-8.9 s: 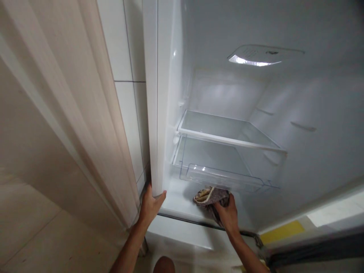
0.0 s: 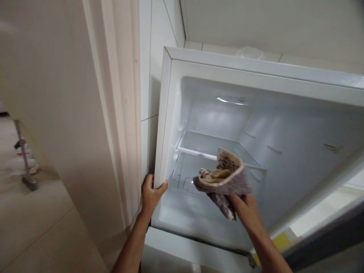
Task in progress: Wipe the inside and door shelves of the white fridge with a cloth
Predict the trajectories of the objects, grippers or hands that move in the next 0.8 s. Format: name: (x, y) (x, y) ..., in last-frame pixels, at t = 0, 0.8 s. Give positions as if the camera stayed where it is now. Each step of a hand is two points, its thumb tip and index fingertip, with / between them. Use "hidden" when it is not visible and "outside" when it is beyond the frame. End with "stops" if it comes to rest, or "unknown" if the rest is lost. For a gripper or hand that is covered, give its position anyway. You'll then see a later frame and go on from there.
purple-gray and cream cloth: (224, 180) (181, 163)
right hand: (226, 186)/(222, 176) (180, 153)/(179, 152)

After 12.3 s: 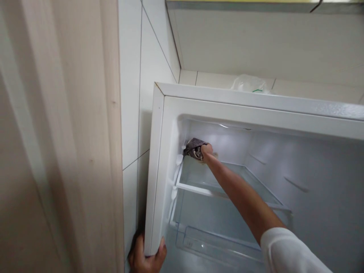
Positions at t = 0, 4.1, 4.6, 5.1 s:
purple-gray and cream cloth: (195, 149) (188, 176) (213, 164) (236, 162)
right hand: (200, 142)/(202, 144) (183, 174)/(181, 163) (217, 162)/(213, 158) (246, 161)/(241, 158)

